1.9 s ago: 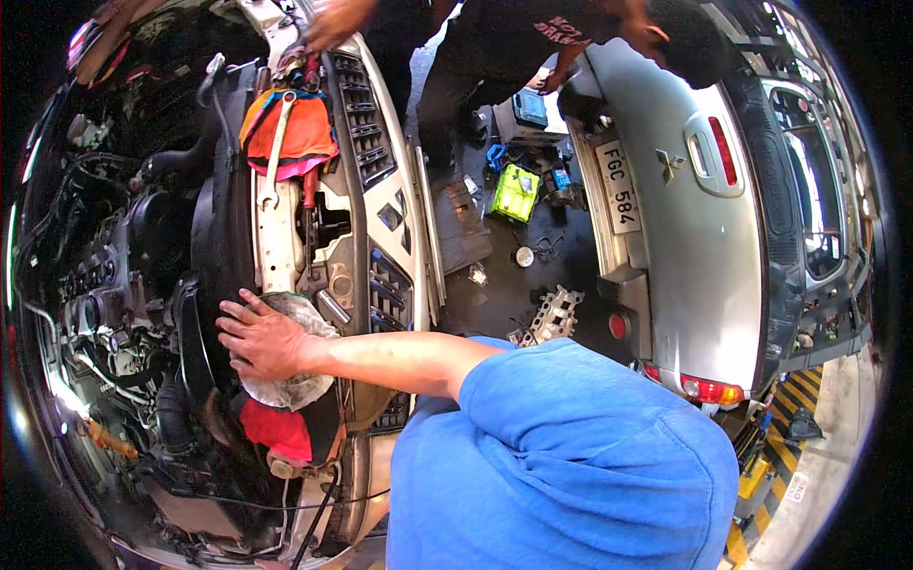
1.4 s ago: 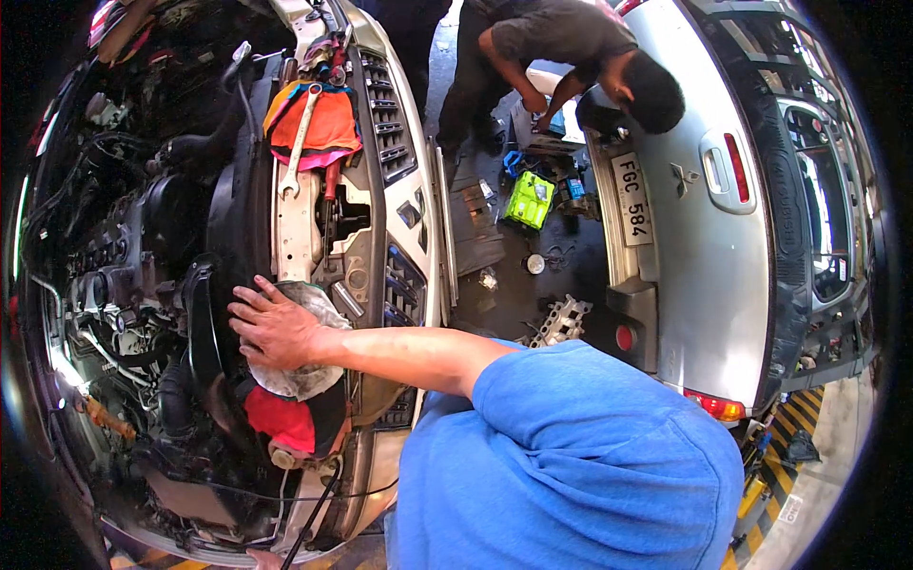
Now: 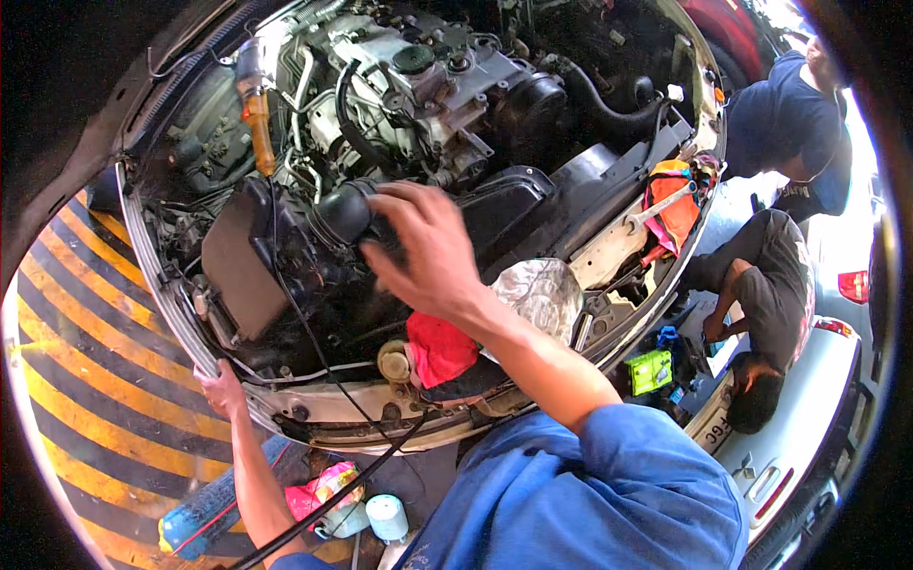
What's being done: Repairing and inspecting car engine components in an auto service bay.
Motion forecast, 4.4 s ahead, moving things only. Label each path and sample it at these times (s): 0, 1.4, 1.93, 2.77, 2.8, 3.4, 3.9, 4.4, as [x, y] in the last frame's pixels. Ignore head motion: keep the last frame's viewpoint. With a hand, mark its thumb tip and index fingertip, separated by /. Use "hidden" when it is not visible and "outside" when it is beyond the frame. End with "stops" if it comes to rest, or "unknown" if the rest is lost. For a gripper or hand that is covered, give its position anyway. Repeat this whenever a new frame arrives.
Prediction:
left hand: [219, 362]/[196, 364] [203, 390]/[184, 393] [201, 387]/[184, 390] [202, 387]/[183, 391] [202, 386]/[183, 391] [202, 388]/[184, 391] [208, 392]/[193, 393] [205, 387]/[186, 396]
right hand: [379, 247]/[382, 198] [319, 271]/[312, 237] [314, 278]/[309, 249] [314, 278]/[311, 255] [314, 278]/[311, 255] [317, 276]/[313, 251] [323, 272]/[317, 248] [323, 278]/[325, 257]

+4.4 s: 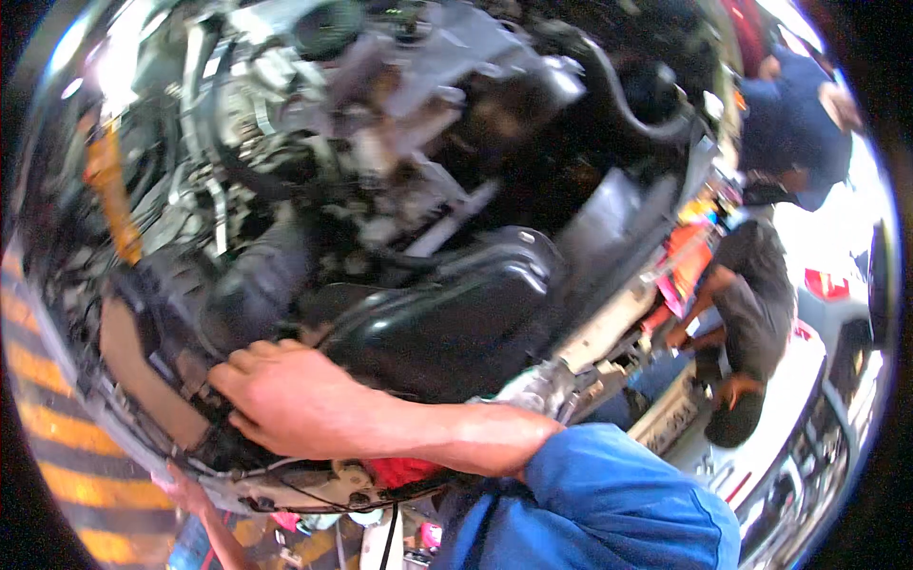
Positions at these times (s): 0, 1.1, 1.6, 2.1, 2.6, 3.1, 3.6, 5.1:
left hand: [163, 459]/[149, 468] [149, 438]/[131, 445] [151, 428]/[132, 435] [155, 421]/[133, 425] stops
right hand: [242, 416]/[235, 384] [234, 365]/[231, 347] [238, 365]/[236, 336] [402, 413]/[399, 393] [408, 389]/[408, 365] [409, 387]/[408, 361] [409, 386]/[413, 355] [412, 387]/[415, 359]

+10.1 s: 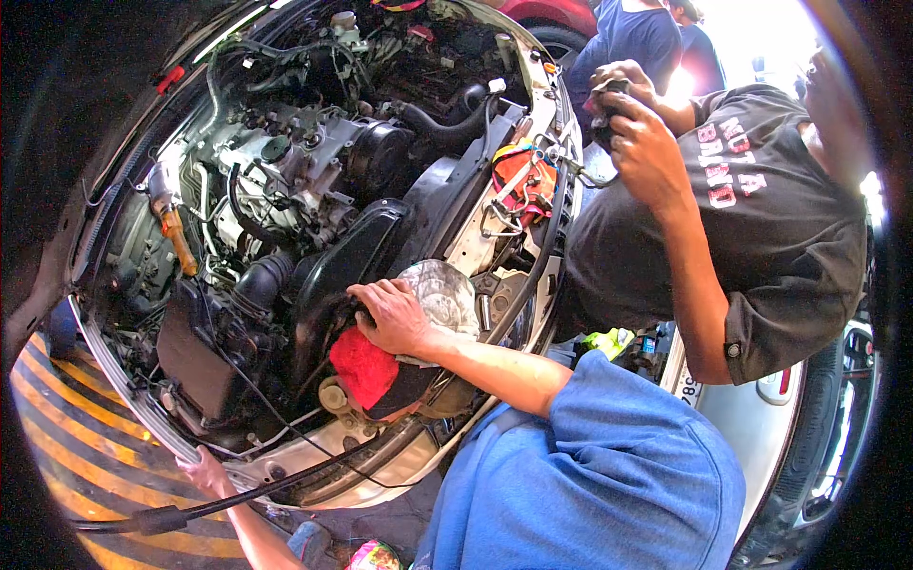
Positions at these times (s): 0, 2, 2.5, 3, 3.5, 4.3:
red and dark grey rag: [368, 369] [368, 369] [368, 369] [368, 369] [374, 366] [394, 474]
bent metal fuel pipe: [525, 188] [529, 178] [529, 213] [570, 254] [552, 339] [510, 405]
left hand: [195, 445]/[173, 453] [437, 365]/[417, 335] [454, 344]/[422, 332] [426, 343]/[391, 318] [367, 354]/[344, 339] [358, 420]/[341, 434]
right hand: [360, 317]/[353, 289] [525, 176]/[529, 174] [432, 287]/[440, 286] [435, 277]/[429, 277] [560, 318]/[554, 323] [505, 338]/[492, 348]

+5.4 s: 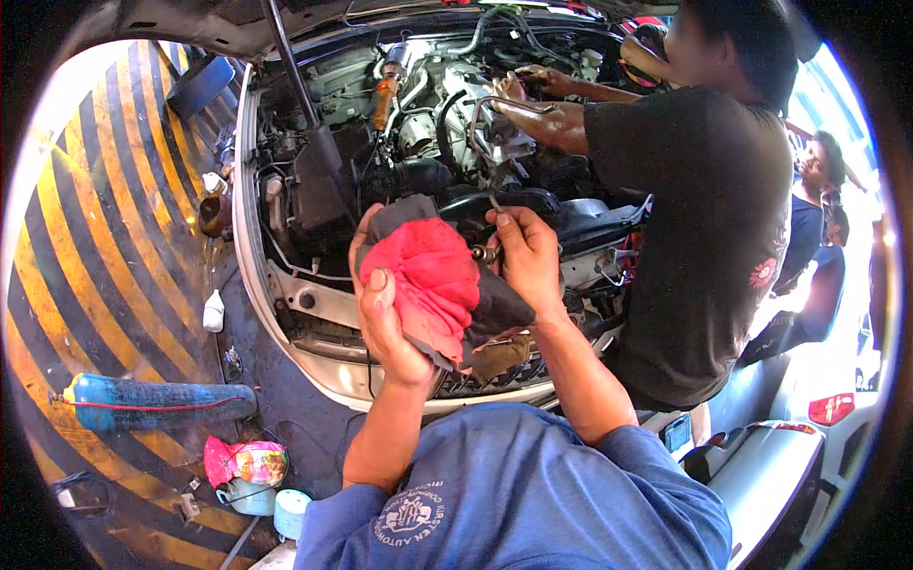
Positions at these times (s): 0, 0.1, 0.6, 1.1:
red and dark grey rag: [425, 278] [407, 282] [455, 290] [450, 302]
bent metal fuel pipe: [496, 217] [502, 213] [479, 241] [469, 300]
left hand: [375, 276]/[378, 218] [365, 297]/[355, 223] [430, 246]/[431, 239] [414, 219]/[423, 209]
right hand: [498, 210]/[487, 217] [504, 210]/[494, 216] [479, 237]/[476, 244] [476, 313]/[459, 312]

